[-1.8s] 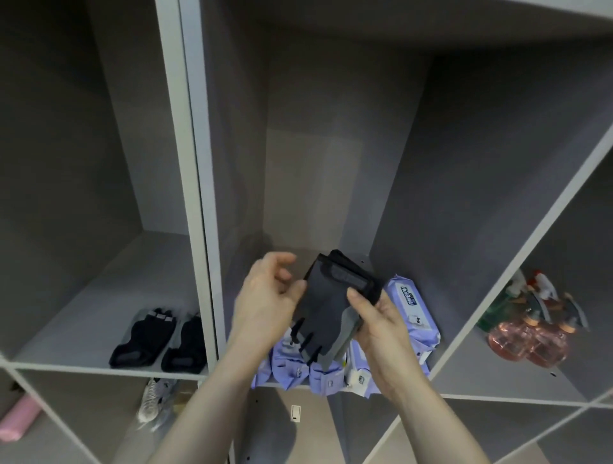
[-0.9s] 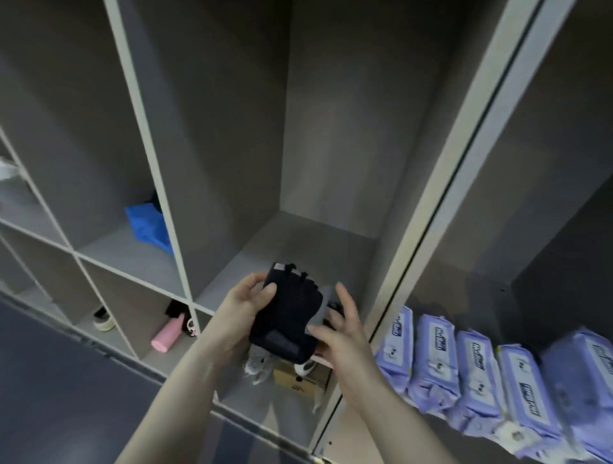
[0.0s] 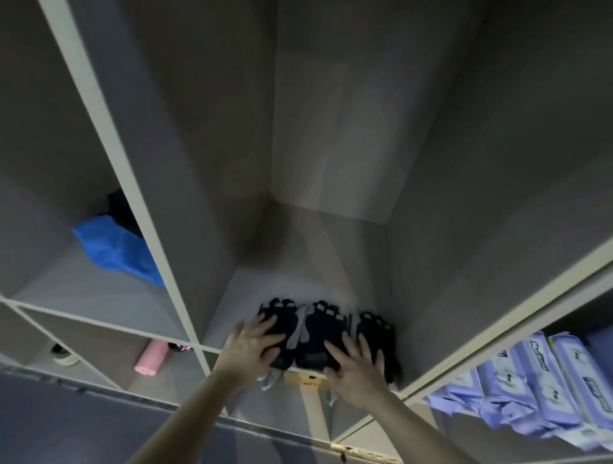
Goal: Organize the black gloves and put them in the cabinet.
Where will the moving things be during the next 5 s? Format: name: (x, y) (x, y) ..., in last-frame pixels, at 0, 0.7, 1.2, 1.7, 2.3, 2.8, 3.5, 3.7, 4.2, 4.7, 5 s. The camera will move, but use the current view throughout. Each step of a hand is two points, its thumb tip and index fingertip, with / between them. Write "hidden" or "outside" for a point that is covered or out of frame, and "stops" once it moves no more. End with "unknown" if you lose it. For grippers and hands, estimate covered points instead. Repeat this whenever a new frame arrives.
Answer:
left hand: (282, 346)/(284, 329) (290, 324)/(287, 290) (487, 387)/(499, 365) outside outside outside outside outside outside outside outside
right hand: (325, 364)/(324, 337) (329, 329)/(341, 295) (506, 380)/(500, 338) outside outside outside outside outside outside outside outside

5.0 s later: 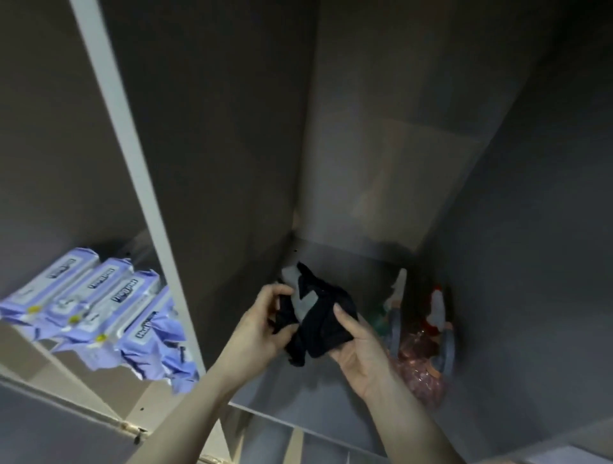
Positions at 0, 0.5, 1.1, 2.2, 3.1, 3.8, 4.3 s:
black fingerless glove: (290, 320) (277, 278) (286, 286) (311, 369) outside outside outside
black fingerless glove: (324, 314) (367, 311) (341, 296) (336, 378) hidden hidden hidden
left hand: (298, 327)/(294, 295) (260, 286)/(286, 263) (303, 294)/(315, 271) (313, 392)/(319, 336) outside outside outside
right hand: (333, 307)/(323, 302) (378, 300)/(375, 280) (326, 300)/(327, 269) (296, 372)/(305, 351) outside outside outside

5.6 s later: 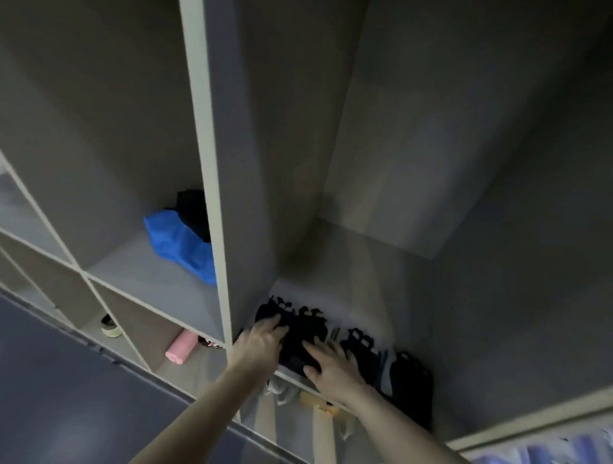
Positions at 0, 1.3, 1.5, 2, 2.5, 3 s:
left hand: (281, 338)/(287, 319) (296, 380)/(305, 357) (312, 375)/(322, 348) outside outside outside/(565, 433)
right hand: (306, 363)/(303, 337) (323, 431)/(333, 382) outside/(361, 418) outside outside outside

